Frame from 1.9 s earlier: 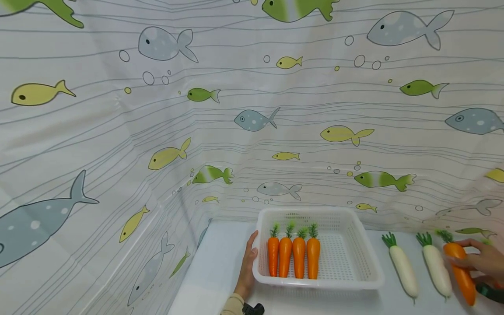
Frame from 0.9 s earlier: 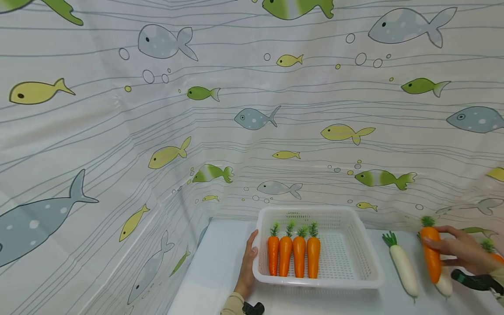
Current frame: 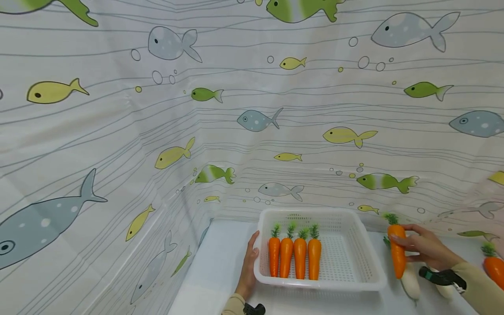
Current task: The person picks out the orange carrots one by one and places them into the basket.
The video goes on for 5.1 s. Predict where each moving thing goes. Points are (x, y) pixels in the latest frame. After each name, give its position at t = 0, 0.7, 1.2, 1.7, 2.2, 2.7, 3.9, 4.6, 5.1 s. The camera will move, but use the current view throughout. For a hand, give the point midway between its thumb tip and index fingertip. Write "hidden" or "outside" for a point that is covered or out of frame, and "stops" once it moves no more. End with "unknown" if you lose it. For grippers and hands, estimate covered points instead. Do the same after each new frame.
orange toy carrot: (398, 249) (388, 242) (370, 242) (354, 241) (340, 249) (335, 254) (329, 256) stops
right hand: (394, 233) (384, 226) (365, 227) (349, 228) (334, 236) (329, 244) (322, 246) (320, 250) (319, 251)

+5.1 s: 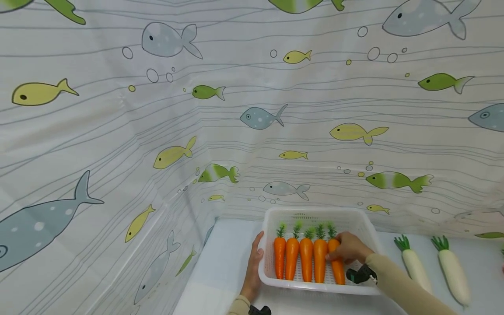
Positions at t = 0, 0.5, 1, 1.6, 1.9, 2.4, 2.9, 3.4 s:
right hand: (326, 252) (327, 252) (328, 245) (331, 246) (329, 243) (330, 243) (327, 243) (338, 241)

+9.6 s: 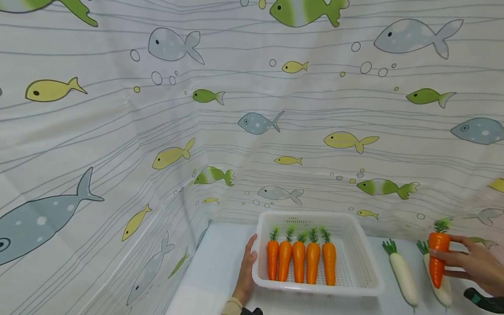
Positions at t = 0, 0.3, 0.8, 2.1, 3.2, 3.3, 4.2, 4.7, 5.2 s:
dark orange toy carrot: hidden (427, 258) (405, 254) (362, 256) (349, 256) (347, 257) (344, 259) stops

